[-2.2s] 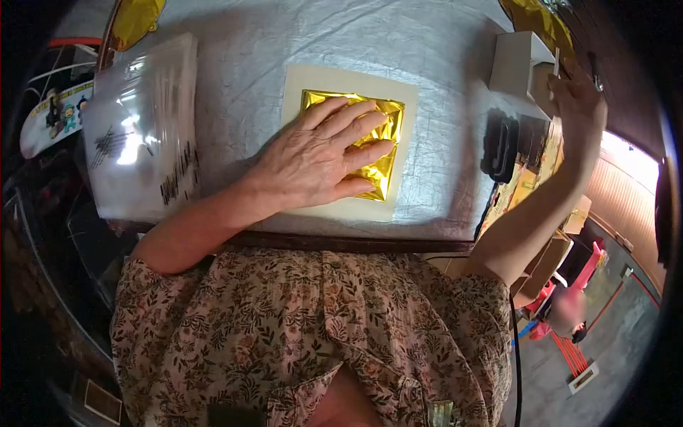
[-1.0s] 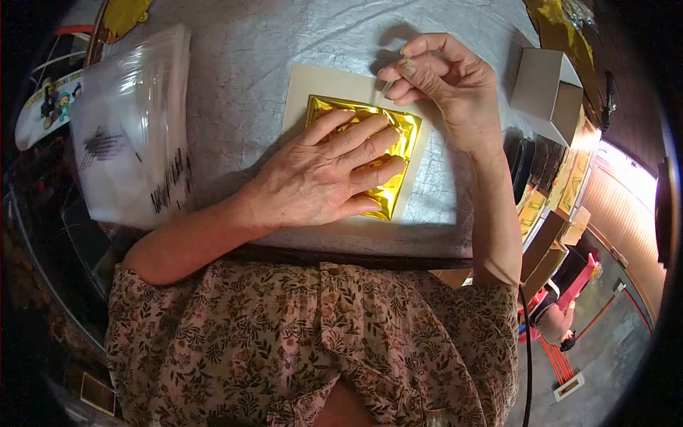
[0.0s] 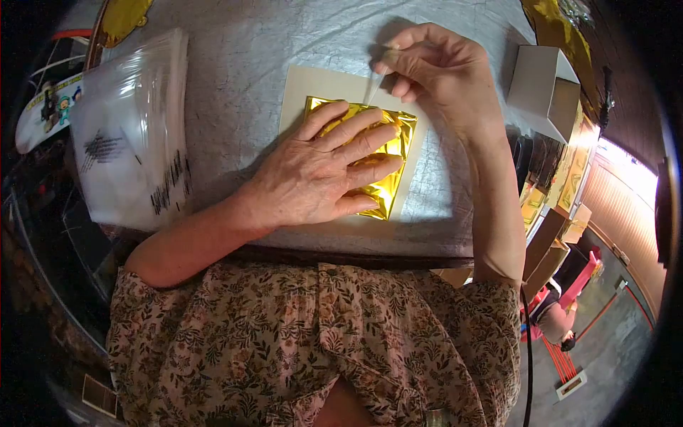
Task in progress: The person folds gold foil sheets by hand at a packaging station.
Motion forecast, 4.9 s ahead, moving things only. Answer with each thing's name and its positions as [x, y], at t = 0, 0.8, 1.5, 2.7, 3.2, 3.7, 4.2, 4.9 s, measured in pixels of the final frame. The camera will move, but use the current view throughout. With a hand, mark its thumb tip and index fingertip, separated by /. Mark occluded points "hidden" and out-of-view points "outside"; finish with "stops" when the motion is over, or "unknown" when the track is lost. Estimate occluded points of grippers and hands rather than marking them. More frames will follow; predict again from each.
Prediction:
folded gold foil sheet: [357, 155] [357, 155] [357, 155] [357, 155] [357, 155] [357, 155] [371, 162] [407, 171]
beige cardboard backing card: [350, 152] [350, 152] [350, 152] [350, 152] [350, 152] [350, 152] [365, 158] [395, 163]
thin translucent plastic straw: [376, 82] [425, 92] [411, 96] hidden hidden hidden hidden hidden
left hand: [374, 206]/[395, 162] [370, 207]/[399, 161] [372, 204]/[401, 142] [377, 174]/[397, 108] [380, 171]/[401, 107] [400, 161]/[417, 101] [403, 162]/[420, 98] [332, 95]/[330, 70]
right hand: [385, 59]/[385, 52] [446, 72]/[444, 65] [428, 68]/[428, 62] [407, 136]/[411, 105] [462, 137]/[469, 116] [438, 122]/[440, 126] [421, 138]/[419, 144] [431, 151]/[424, 154]

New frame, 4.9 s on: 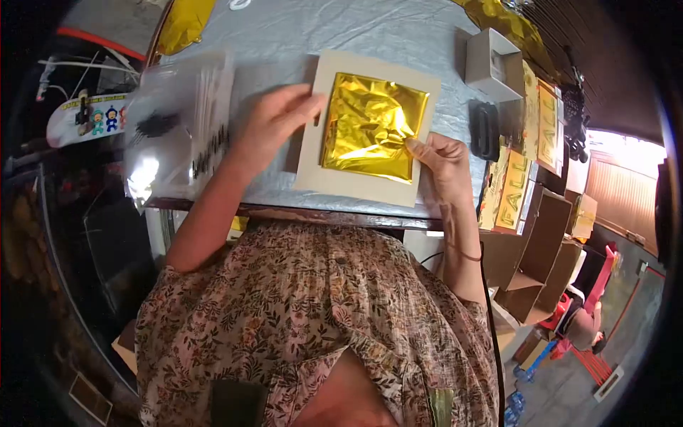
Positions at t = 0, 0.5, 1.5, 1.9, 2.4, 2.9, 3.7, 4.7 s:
folded gold foil sheet: [375, 127] [379, 143] [405, 131] [401, 134] [396, 140] [383, 154] [357, 188] [444, 187]
beige cardboard backing card: [368, 128] [372, 142] [398, 129] [394, 133] [389, 136] [375, 150] [353, 179] [433, 183]
small white ribbon coil: [240, 3] [240, 3] [240, 3] [282, 32] [330, 126] [315, 158] hidden hidden
left hand: [323, 99]/[321, 86] [338, 130]/[347, 114] [262, 35]/[250, 6] [276, 38]/[271, 27] [328, 123]/[328, 115] [315, 150]/[317, 113] [323, 174]/[317, 71] [419, 51]/[414, 44]
right hand: [410, 143]/[405, 147] [427, 151]/[423, 154] [452, 148]/[448, 152] [450, 152]/[447, 156] [449, 153]/[442, 146] [443, 165]/[433, 151] [439, 170]/[429, 156] [445, 197]/[440, 200]

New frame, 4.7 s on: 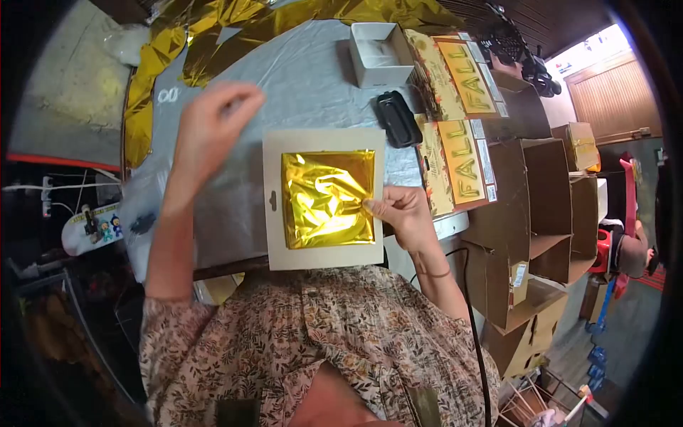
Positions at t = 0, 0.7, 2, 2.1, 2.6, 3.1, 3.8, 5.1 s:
folded gold foil sheet: [329, 199] [344, 185] [339, 112] [335, 115] [312, 141] [346, 157] [329, 177] [319, 184]
beige cardboard backing card: [324, 199] [339, 186] [333, 118] [329, 121] [307, 145] [340, 160] [324, 181] [315, 188]
clear plastic bag with black print: [176, 219] [176, 219] [176, 219] [171, 215] [171, 219] [249, 179] [250, 189] [249, 190]
left hand: [256, 102]/[257, 97] [364, 30]/[357, 31] [157, 257]/[149, 244] [158, 258]/[149, 246] [140, 245]/[139, 239] [241, 174]/[234, 171] [246, 192]/[231, 189] [248, 187]/[242, 186]
right hand: [366, 204]/[364, 209] [381, 193]/[375, 189] [372, 141]/[363, 131] [367, 142]/[360, 132] [343, 159]/[336, 151] [379, 171]/[373, 172] [361, 179]/[356, 182] [349, 178]/[350, 183]

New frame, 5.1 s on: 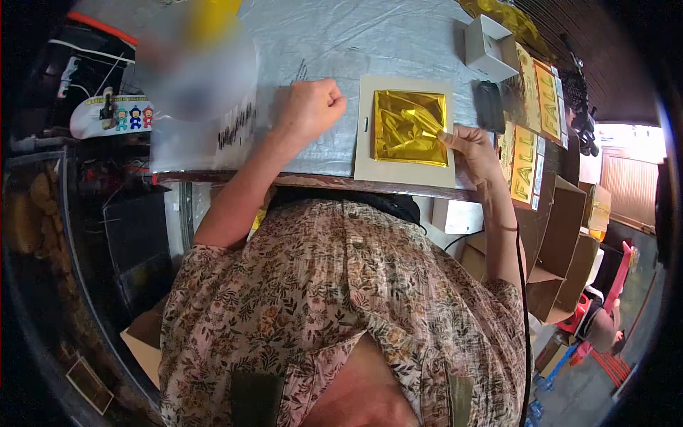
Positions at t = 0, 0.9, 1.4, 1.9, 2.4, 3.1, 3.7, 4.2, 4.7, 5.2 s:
folded gold foil sheet: [410, 128] [403, 112] [386, 107] [367, 88] [391, 69] [366, 78] [370, 80] [373, 74] [370, 64] [412, 74]
beige cardboard backing card: [404, 130] [398, 116] [380, 110] [361, 91] [382, 69] [357, 78] [362, 81] [365, 75] [360, 65] [405, 73]
clear plastic bag with black print: [317, 111] [331, 113] [327, 109] [317, 91] [338, 54] [333, 56] [337, 59] [347, 65] [356, 59] [396, 66]
left hand: [343, 101]/[334, 98] [361, 110]/[351, 113] [350, 107]/[343, 106] [348, 91]/[340, 90] [304, 62]/[329, 49] [336, 58]/[370, 50] [292, 53]/[339, 35] [338, 67]/[379, 57] [382, 86]/[403, 73] [306, 27]/[326, 24]
right hand: [441, 134]/[439, 140] [434, 122]/[432, 132] [414, 114]/[412, 122] [392, 101]/[395, 113] [424, 95]/[420, 105] [397, 101]/[403, 104] [406, 103]/[396, 94] [402, 102]/[412, 107] [402, 100]/[403, 98] [448, 112]/[442, 101]

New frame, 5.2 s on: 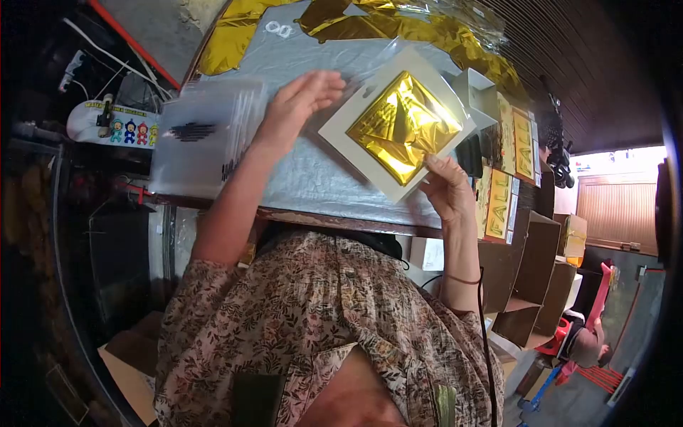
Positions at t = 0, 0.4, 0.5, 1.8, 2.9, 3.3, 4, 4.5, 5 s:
folded gold foil sheet: [404, 126] [410, 141] [411, 143] [410, 157] [402, 159] [400, 162] [394, 166] [391, 162] [392, 157]
beige cardboard backing card: [398, 125] [404, 137] [405, 140] [403, 154] [394, 157] [392, 160] [387, 165] [383, 161] [386, 156]
clear plastic bag with black print: [391, 117] [398, 133] [401, 136] [399, 152] [390, 157] [389, 160] [385, 165] [383, 161] [387, 158]
left hand: [321, 77]/[336, 75] [356, 106]/[369, 87] [356, 111]/[371, 86] [354, 136]/[370, 101] [352, 146]/[364, 106] [351, 133]/[361, 108] [344, 172]/[358, 112] [345, 166]/[346, 110] [342, 172]/[352, 117]
right hand: [434, 161]/[429, 150] [441, 168]/[441, 165] [443, 172]/[441, 167] [441, 177]/[445, 177] [433, 178]/[435, 176] [432, 181]/[433, 176] [424, 183]/[425, 177] [424, 184]/[420, 172] [427, 180]/[423, 168]

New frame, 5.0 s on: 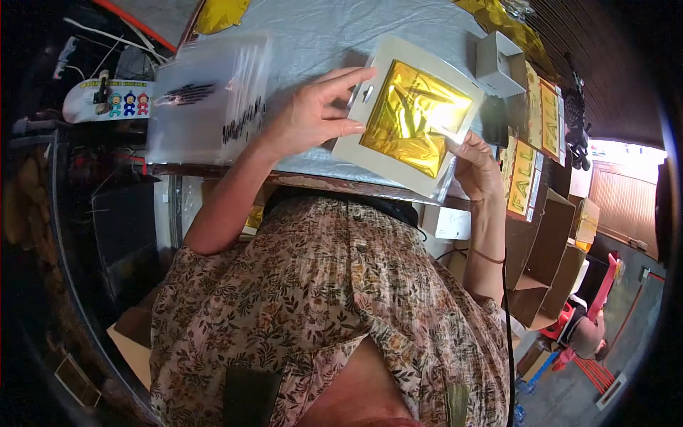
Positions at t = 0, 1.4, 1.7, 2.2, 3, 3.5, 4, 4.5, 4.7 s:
folded gold foil sheet: [416, 117] [417, 128] [413, 129] [410, 130] [417, 116] [407, 118] [406, 123] [396, 130] [392, 131]
beige cardboard backing card: [409, 115] [410, 124] [407, 126] [404, 128] [410, 112] [403, 117] [402, 123] [394, 129] [391, 130]
clear plastic bag with black print: [410, 117] [412, 124] [410, 126] [407, 129] [413, 113] [409, 117] [407, 121] [398, 128] [395, 129]
left hand: [359, 131]/[371, 70] [370, 82]/[377, 84] [367, 65]/[388, 73] [368, 68]/[400, 80] [374, 127]/[391, 125] [394, 65]/[398, 48] [396, 92]/[397, 86] [388, 98]/[391, 91] [384, 99]/[387, 93]
right hand: [453, 145]/[449, 132] [452, 150]/[449, 140] [448, 147]/[452, 145] [447, 150]/[447, 145] [451, 134]/[458, 134] [456, 123]/[458, 117] [454, 121]/[454, 103] [441, 123]/[441, 121] [434, 124]/[437, 120]

